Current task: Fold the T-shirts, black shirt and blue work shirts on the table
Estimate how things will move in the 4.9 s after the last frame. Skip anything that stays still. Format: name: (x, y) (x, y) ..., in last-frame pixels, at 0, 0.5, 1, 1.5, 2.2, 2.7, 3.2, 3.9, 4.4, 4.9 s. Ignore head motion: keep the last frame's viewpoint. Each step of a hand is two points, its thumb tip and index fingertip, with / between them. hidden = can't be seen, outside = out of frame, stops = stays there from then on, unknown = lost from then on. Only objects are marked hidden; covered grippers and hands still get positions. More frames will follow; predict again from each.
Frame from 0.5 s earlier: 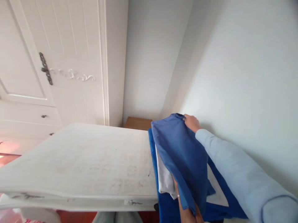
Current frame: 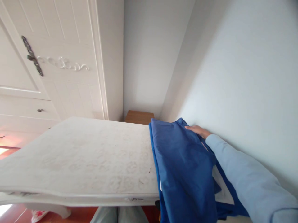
blue work shirt with reflective stripe: (185, 158) (184, 167) (193, 170) (192, 171) (188, 171) (188, 172) (186, 171) (186, 172) (192, 173) (192, 173)

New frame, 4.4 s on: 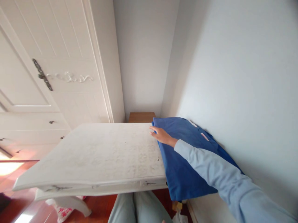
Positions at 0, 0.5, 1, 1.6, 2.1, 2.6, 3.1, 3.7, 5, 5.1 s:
right hand: (151, 132)/(149, 128) outside outside outside outside outside outside outside (248, 190)/(233, 188) (251, 191)/(236, 186)

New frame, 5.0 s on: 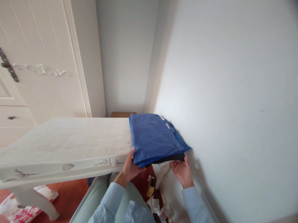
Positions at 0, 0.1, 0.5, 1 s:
left hand: (136, 147)/(143, 152) (139, 147)/(142, 149) (143, 148)/(144, 150) (144, 155)/(144, 157)
right hand: (184, 155)/(178, 157) (185, 155)/(180, 155) (189, 155)/(182, 156) (178, 151)/(183, 145)

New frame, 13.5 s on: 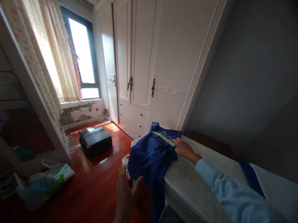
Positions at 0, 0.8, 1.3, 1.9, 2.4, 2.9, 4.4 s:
blue work shirt with reflective stripe: (153, 158) (155, 150) (163, 153) (171, 164) (169, 156) (148, 152) (151, 149)
left hand: (138, 176)/(124, 166) (150, 167)/(149, 158) (157, 160)/(156, 163) (162, 149)/(164, 148) (170, 175)/(167, 167) (142, 158)/(139, 151) (216, 194)/(210, 180)
right hand: (177, 148)/(171, 142) (159, 135)/(152, 135) (177, 120)/(176, 119) (182, 149)/(163, 154) (173, 124)/(168, 125) (169, 125)/(171, 127) outside

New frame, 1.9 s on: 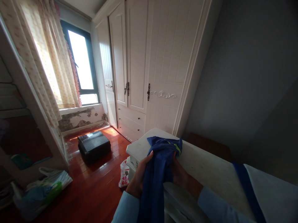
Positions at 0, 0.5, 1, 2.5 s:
blue work shirt with reflective stripe: (159, 167) (158, 159) (142, 156) (143, 153)
left hand: (154, 153)/(157, 152) (159, 179)/(159, 170) (136, 162)/(134, 155) (206, 196)/(202, 183)
right hand: (173, 152)/(156, 157) (166, 128)/(161, 129) (164, 129)/(167, 130) outside

